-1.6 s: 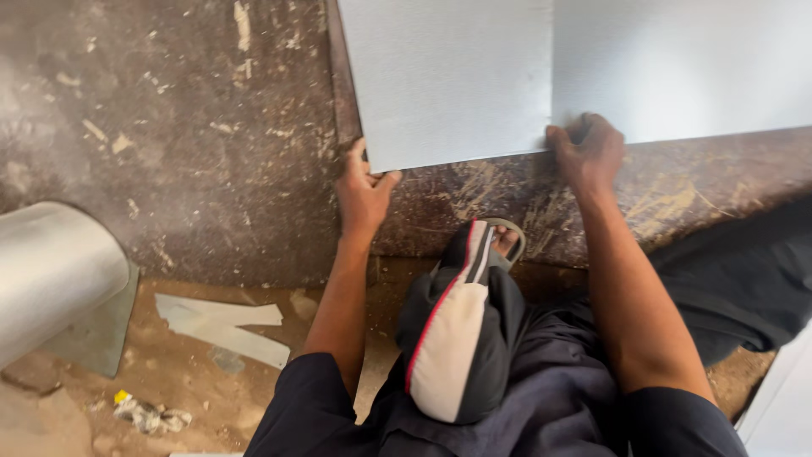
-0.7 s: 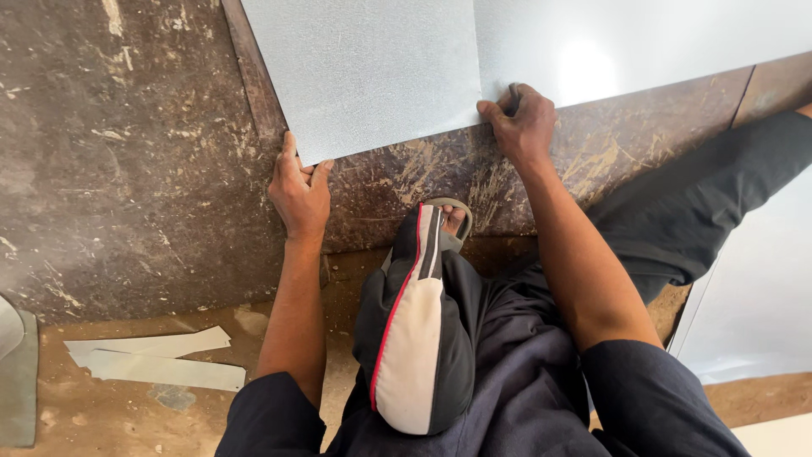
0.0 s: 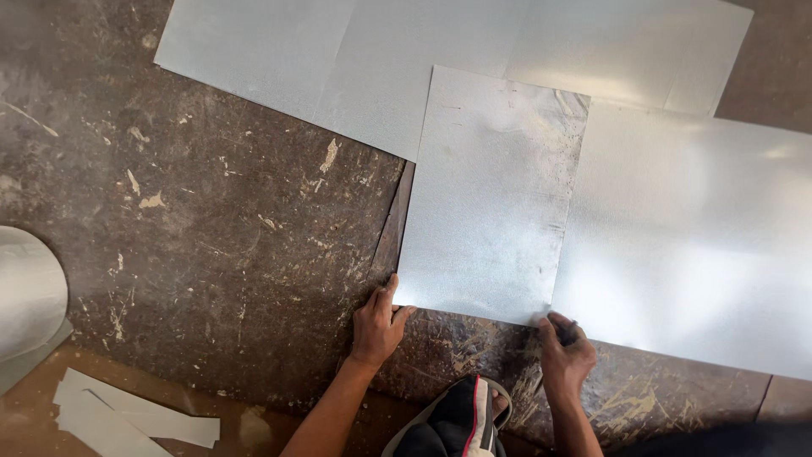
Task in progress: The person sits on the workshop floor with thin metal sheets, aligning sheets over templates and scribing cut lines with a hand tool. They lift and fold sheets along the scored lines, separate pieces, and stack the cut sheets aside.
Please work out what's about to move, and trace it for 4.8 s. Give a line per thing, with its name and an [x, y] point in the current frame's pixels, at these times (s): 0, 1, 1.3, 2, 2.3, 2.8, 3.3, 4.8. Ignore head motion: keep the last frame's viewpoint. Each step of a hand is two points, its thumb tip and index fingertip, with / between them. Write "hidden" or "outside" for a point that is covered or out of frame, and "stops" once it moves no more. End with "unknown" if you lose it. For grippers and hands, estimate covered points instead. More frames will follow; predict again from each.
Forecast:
small rectangular metal template sheet: [492, 194] [495, 198] [496, 199] [497, 203] [498, 204] [485, 203] [474, 200] [471, 206]
thin dark metal scriber: [563, 340] [567, 349] [570, 349] [574, 354] [573, 340] [561, 325] [565, 323] [571, 316]
left hand: [411, 308]/[394, 276] [412, 314]/[395, 283] [414, 316]/[396, 284] [417, 318]/[399, 287] [412, 318]/[395, 286] [463, 282]/[445, 243] [535, 262]/[536, 199] [528, 263]/[546, 187]
right hand: [544, 324]/[552, 318] [550, 322]/[556, 323] [551, 322]/[558, 323] [558, 325]/[562, 326] [548, 323]/[555, 335] [538, 321]/[544, 331] [541, 312]/[545, 338] [567, 316]/[572, 341]

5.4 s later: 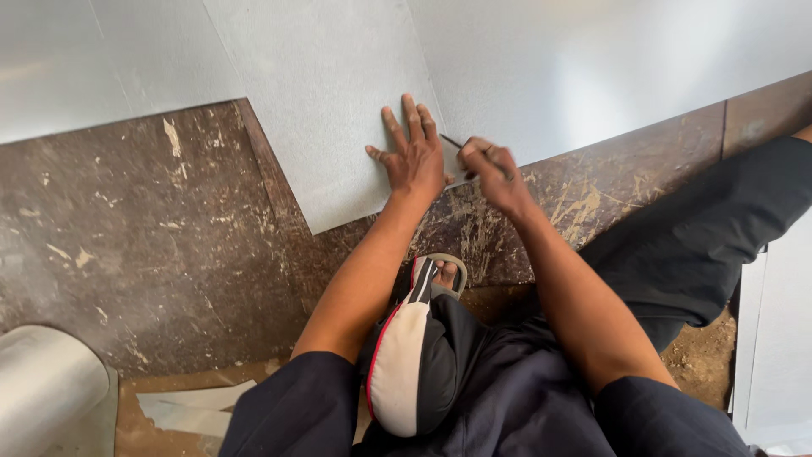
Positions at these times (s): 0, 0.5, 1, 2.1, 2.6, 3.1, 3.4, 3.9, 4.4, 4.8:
small rectangular metal template sheet: [332, 83] [332, 83] [335, 72] [273, 97] [289, 108] [421, 116] [421, 126] [422, 129] [420, 128] [409, 74]
long galvanized metal sheet: [584, 57] [584, 57] [584, 57] [584, 57] [479, 76] [418, 119] [421, 128] stops
thin dark metal scriber: [472, 154] [519, 234] [465, 165] [396, 180] [466, 173] [548, 155] [543, 165] [543, 178] [545, 177] [544, 166]
left hand: [453, 183]/[420, 107] [455, 184]/[421, 107] [344, 202]/[303, 182] [250, 197]/[238, 195] [354, 201]/[306, 151] [381, 186]/[335, 131] [379, 196]/[341, 133] [378, 198]/[340, 134] [378, 199]/[339, 133] [372, 200]/[342, 128]
right hand: [470, 145]/[471, 169] [484, 213]/[496, 246] [463, 166]/[462, 149] [380, 189]/[391, 203] [445, 175]/[449, 192] [524, 163]/[532, 154] [524, 171]/[525, 163] [522, 171]/[524, 165] [526, 172]/[528, 168] [525, 166]/[534, 159]

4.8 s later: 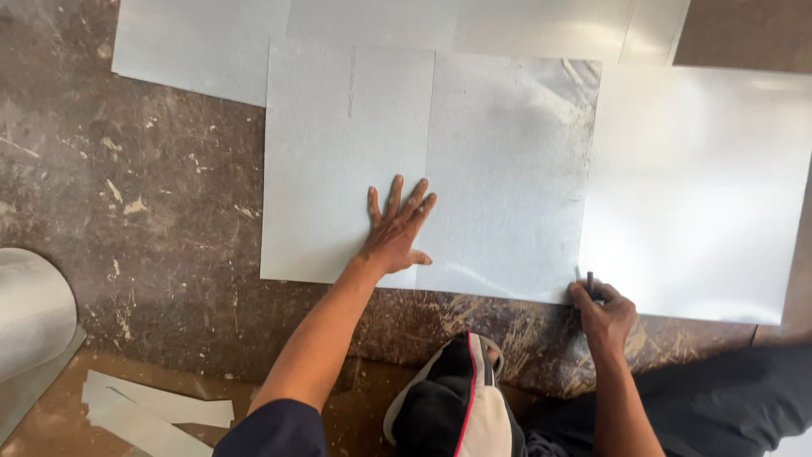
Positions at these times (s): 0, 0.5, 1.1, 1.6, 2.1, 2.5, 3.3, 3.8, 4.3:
small rectangular metal template sheet: [507, 175] [513, 175] [513, 175] [510, 216] [499, 221] [519, 212] [518, 179] stops
long galvanized metal sheet: [530, 178] [530, 178] [530, 178] [530, 178] [509, 222] [518, 212] [533, 185] stops
thin dark metal scriber: [591, 294] [596, 295] [596, 296] [595, 303] [602, 298] [586, 283] [618, 280] [634, 95] [629, 90]
left hand: [429, 264]/[434, 194] [433, 262]/[439, 196] [433, 263]/[439, 196] [435, 264]/[442, 201] [431, 272]/[438, 200] [424, 263]/[426, 202] [555, 236]/[562, 157] [559, 237]/[574, 157] [558, 236]/[577, 155]
right hand: [575, 287]/[582, 284] [577, 291]/[583, 288] [579, 288]/[586, 286] [580, 292]/[581, 288] [587, 287]/[591, 283] [563, 285]/[573, 295] [617, 251]/[590, 265] [635, 82]/[616, 107] [622, 75]/[611, 105]

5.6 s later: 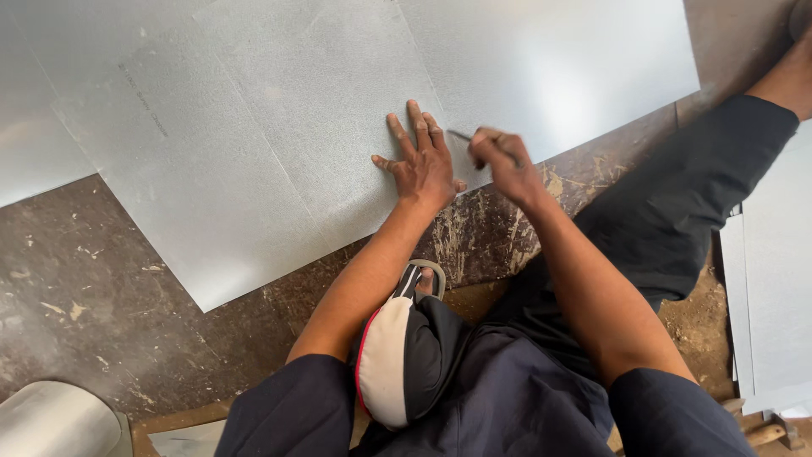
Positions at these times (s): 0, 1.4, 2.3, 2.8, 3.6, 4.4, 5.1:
small rectangular metal template sheet: [332, 95] [245, 129] [393, 134] [402, 144] [385, 86] stops
long galvanized metal sheet: [374, 89] [316, 125] [278, 166] [246, 133] stops
thin dark metal scriber: [483, 147] [491, 160] [526, 162] [524, 161] [527, 155] stops
left hand: [465, 191]/[424, 117] [253, 206]/[208, 176] [359, 174]/[308, 129] [348, 194]/[300, 141] [343, 191]/[307, 133] [346, 186]/[310, 130] [347, 184]/[312, 130]
right hand: [480, 137]/[482, 164] [462, 184]/[467, 168] [508, 160]/[517, 158] [502, 166]/[512, 166] [501, 161]/[524, 167] stops

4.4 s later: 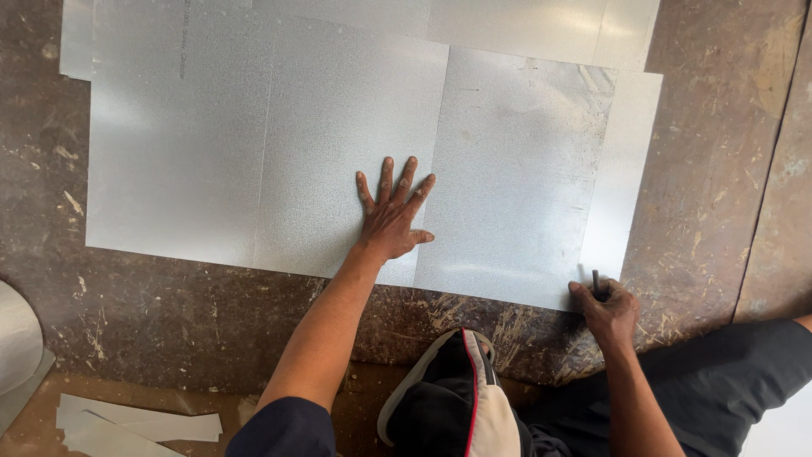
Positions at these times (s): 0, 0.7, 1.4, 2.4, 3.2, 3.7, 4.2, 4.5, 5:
small rectangular metal template sheet: [514, 178] [514, 176] [512, 207] [495, 203] [498, 180] stops
long galvanized metal sheet: [368, 150] [368, 150] [368, 150] [384, 181] [396, 155] stops
thin dark metal scriber: [596, 289] [598, 291] [600, 295] [576, 293] [625, 287] [637, 104] [624, 174] [593, 293] [586, 299]
left hand: [431, 237]/[433, 178] [433, 237]/[434, 178] [431, 241]/[434, 181] [444, 224]/[440, 172] [559, 244]/[570, 169] [561, 243]/[580, 165] [556, 248]/[581, 172] [550, 244]/[574, 164] [550, 308]/[556, 230]
right hand: [573, 286]/[584, 296] [572, 285]/[587, 296] [580, 289]/[589, 296] [559, 289]/[570, 299] [628, 259]/[605, 273] [632, 95]/[620, 114] [615, 168]/[612, 184] [585, 293]/[583, 314] [585, 287]/[577, 306]

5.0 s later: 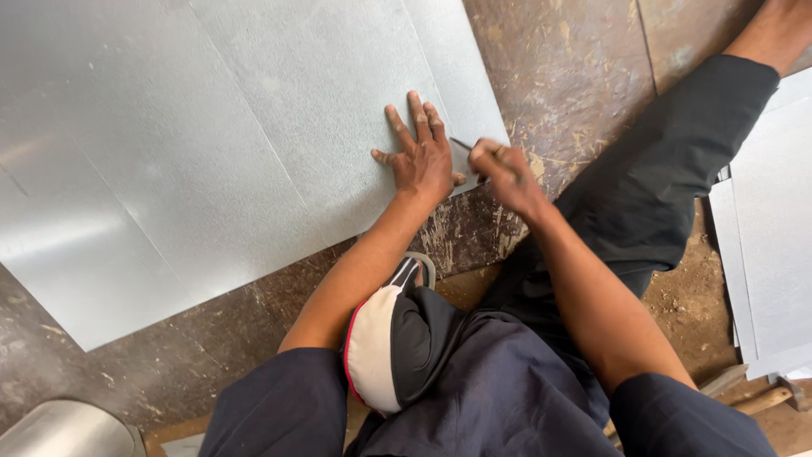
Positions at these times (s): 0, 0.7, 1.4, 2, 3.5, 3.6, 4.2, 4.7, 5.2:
small rectangular metal template sheet: [332, 89] [332, 89] [351, 92] [279, 4] [218, 198] [183, 223] hidden hidden hidden
long galvanized metal sheet: [228, 133] [228, 133] [232, 151] [157, 55] [242, 6] stops
thin dark metal scriber: [485, 157] [532, 177] [557, 173] [457, 65] [635, 244] [688, 268] [743, 340] [706, 304] [723, 320]
large plain galvanized metal sheet: [777, 228] [777, 228] [777, 228] [777, 228] [777, 228] [777, 228] [777, 228] outside outside
left hand: [466, 184]/[426, 105] [455, 176]/[428, 111] [326, 238]/[356, 231] [227, 123]/[235, 127] [208, 308]/[205, 306] [229, 310]/[225, 308] [600, 149]/[618, 109] [743, 173]/[715, 154] [764, 179]/[734, 163]
right hand: [477, 147]/[481, 170] [528, 173]/[507, 162] [518, 154]/[526, 157] [417, 40]/[428, 53] [623, 185]/[603, 209] [676, 222]/[652, 239] [784, 316]/[765, 307] [742, 276]/[724, 265] [747, 291]/[730, 282]

